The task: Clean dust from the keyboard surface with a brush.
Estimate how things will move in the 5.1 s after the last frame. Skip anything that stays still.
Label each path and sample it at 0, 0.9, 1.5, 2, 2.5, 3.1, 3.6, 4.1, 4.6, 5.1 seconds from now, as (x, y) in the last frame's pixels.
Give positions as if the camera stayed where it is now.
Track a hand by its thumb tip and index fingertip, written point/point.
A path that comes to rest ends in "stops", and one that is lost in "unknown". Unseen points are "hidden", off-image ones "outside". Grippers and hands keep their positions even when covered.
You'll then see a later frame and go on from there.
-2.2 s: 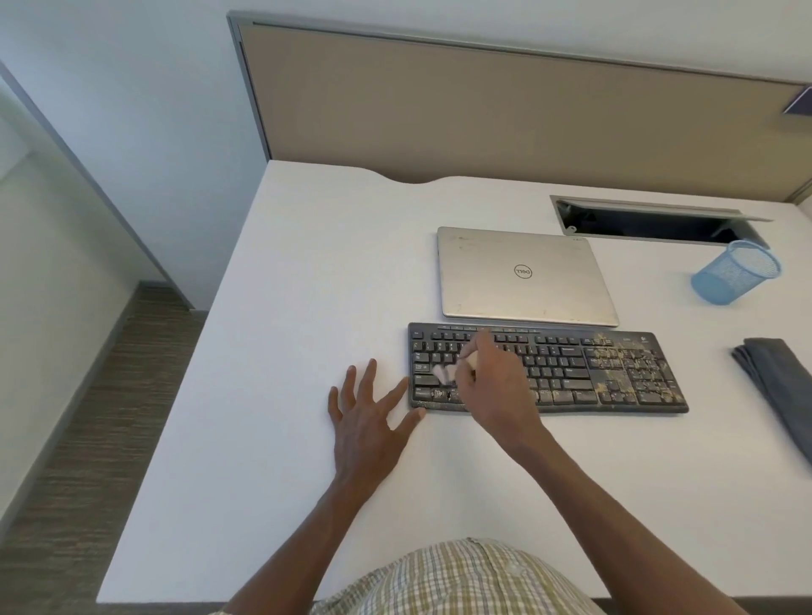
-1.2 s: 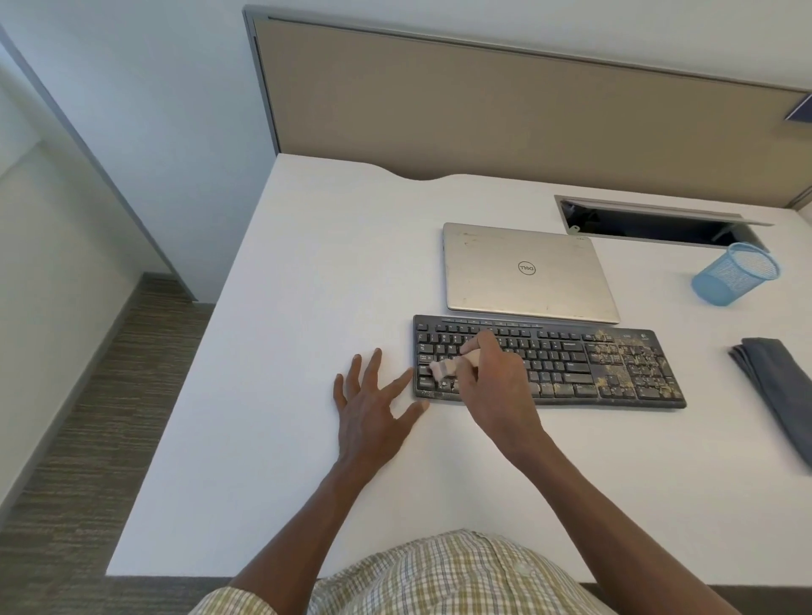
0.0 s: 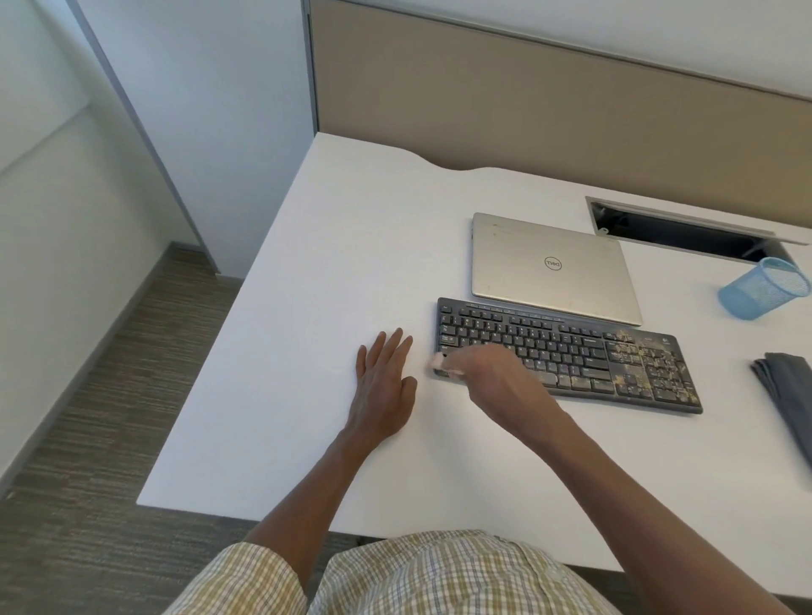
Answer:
small wooden-handled brush: (444, 364) (482, 384) (484, 344) (461, 349) (458, 340) (483, 349) (475, 346) (472, 346) (456, 358) (484, 364)
left hand: (402, 378)/(406, 337) (406, 380)/(410, 342) (434, 374)/(429, 354) (434, 372)/(425, 352) (434, 372)/(425, 352) (435, 372)/(424, 353) (434, 372)/(425, 352) (434, 373)/(424, 353) (437, 379)/(411, 344) (436, 385)/(419, 343)
right hand: (472, 375)/(450, 375) (511, 401)/(491, 397) (497, 339)/(498, 337) (486, 349)/(469, 342) (481, 336)/(465, 333) (498, 342)/(485, 336) (492, 339)/(487, 339) (494, 338)/(488, 337) (470, 340)/(468, 344) (505, 356)/(497, 358)

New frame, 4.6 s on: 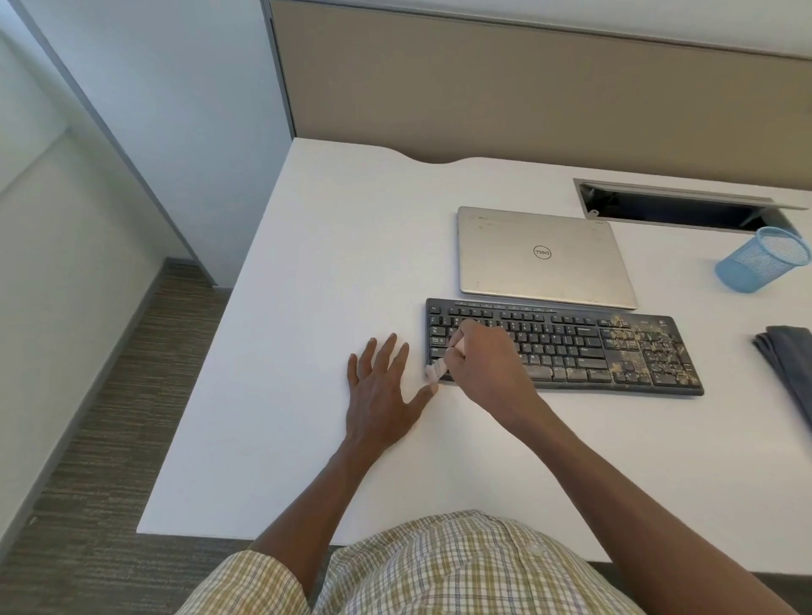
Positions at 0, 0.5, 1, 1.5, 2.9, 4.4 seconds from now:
small wooden-handled brush: (444, 361) (473, 366) (483, 371) (478, 328) (477, 360) (462, 350)
left hand: (429, 383)/(402, 348) (429, 388)/(409, 346) (436, 378)/(421, 351) stops
right hand: (457, 342)/(455, 346) (493, 355)/(486, 358) (501, 359)/(496, 362) (497, 321)/(492, 323) (488, 348)/(487, 366) (488, 341)/(471, 346)

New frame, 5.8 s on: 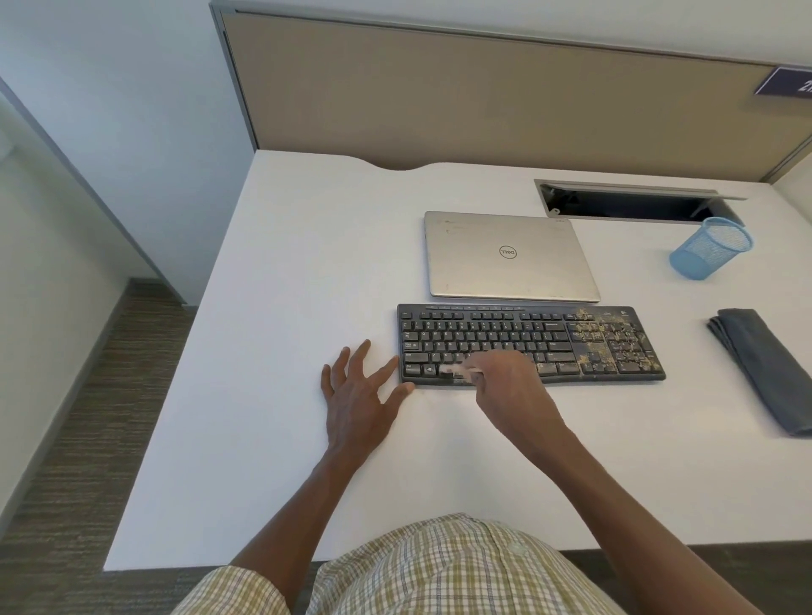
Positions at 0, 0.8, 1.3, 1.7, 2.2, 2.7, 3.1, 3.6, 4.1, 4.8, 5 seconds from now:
small wooden-handled brush: (462, 370) (453, 347) (459, 348) (468, 354) (465, 354) (454, 346) (453, 347) (443, 353) (461, 356) (467, 365) (466, 367)
right hand: (482, 374)/(470, 380) (471, 331)/(465, 342) (478, 333)/(472, 343) (487, 337)/(481, 354) (483, 333)/(477, 355) (467, 331)/(459, 339) (465, 330)/(459, 335) (462, 340)/(447, 350) (480, 345)/(463, 348) (486, 357)/(478, 375) (485, 355)/(473, 368)

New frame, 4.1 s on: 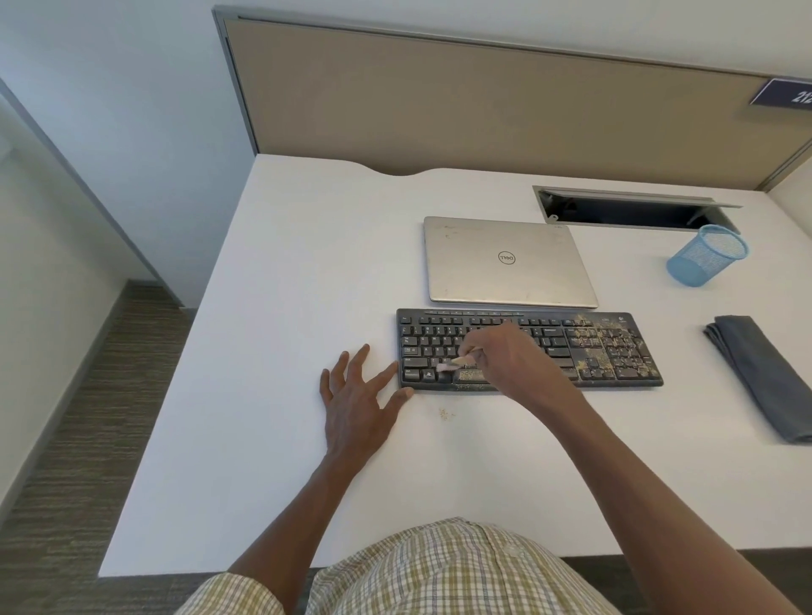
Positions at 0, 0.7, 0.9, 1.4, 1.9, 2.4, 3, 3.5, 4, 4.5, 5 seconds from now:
small wooden-handled brush: (461, 361) (467, 370) (465, 372) (473, 387) (477, 365) (505, 375) (503, 373) (543, 379) (550, 384) (537, 393) (478, 351)
right hand: (480, 350)/(462, 353) (485, 362)/(477, 380) (484, 360)/(472, 373) (495, 389)/(483, 389) (497, 359)/(490, 368) (527, 368)/(516, 374) (525, 368)/(513, 372) (568, 375)/(558, 381) (576, 393)/(565, 385) (560, 395)/(548, 396) (495, 338)/(488, 349)

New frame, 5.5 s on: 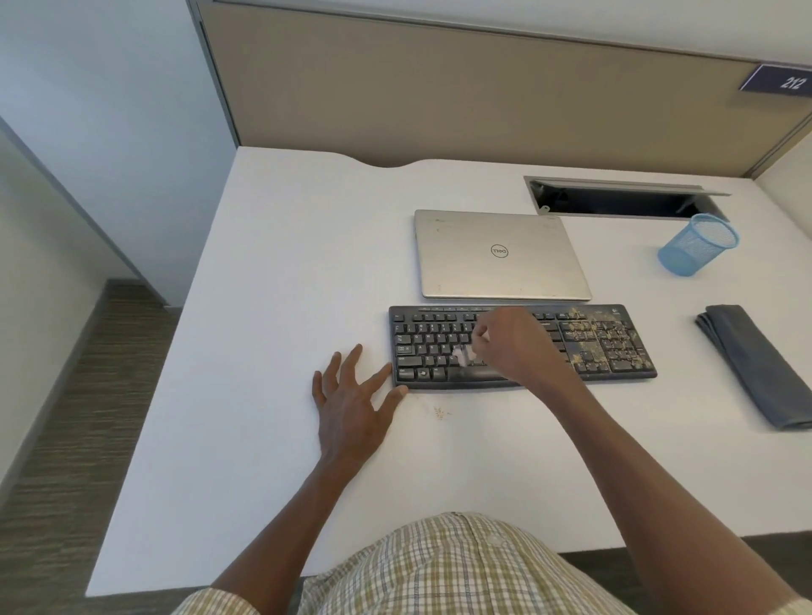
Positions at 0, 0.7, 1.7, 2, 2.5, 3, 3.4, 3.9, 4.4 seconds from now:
small wooden-handled brush: (471, 353) (474, 354) (461, 346) (486, 335) (484, 341) (484, 350) (497, 349) stops
right hand: (487, 328)/(486, 345) (487, 329)/(485, 344) (478, 327)/(473, 336) (506, 319)/(501, 335) (503, 322)/(501, 339) (504, 327)/(501, 346) (517, 328)/(513, 343) (518, 328)/(516, 347) (516, 323)/(513, 340)

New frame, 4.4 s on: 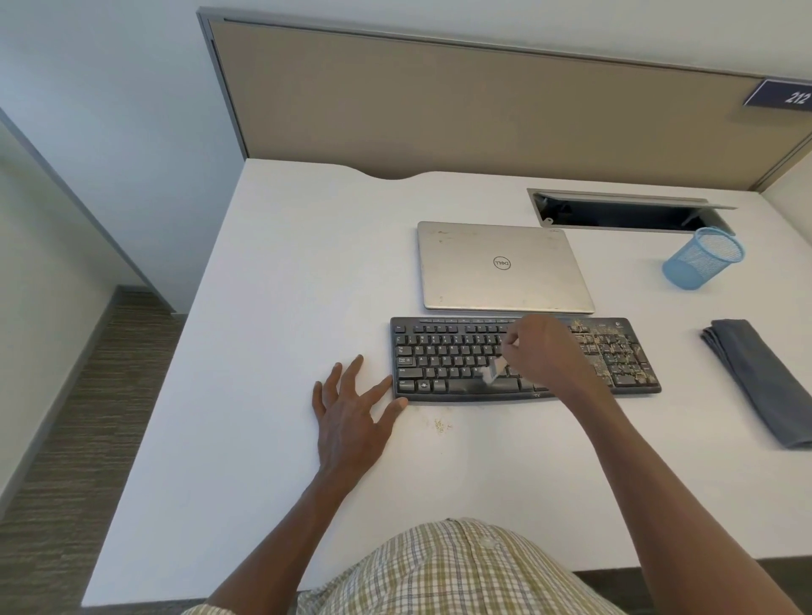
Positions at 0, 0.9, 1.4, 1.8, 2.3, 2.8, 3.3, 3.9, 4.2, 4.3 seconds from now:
small wooden-handled brush: (500, 364) (512, 365) (513, 367) (511, 364) (525, 352) (519, 362) (522, 368) (531, 357) stops
right hand: (516, 336)/(514, 353) (535, 339)/(527, 354) (534, 340)/(530, 355) (533, 341)/(526, 356) (552, 338)/(542, 349) (543, 343)/(536, 357) (543, 346)/(534, 359) (558, 341)/(550, 350) (559, 354)/(546, 363) (561, 345)/(551, 354)

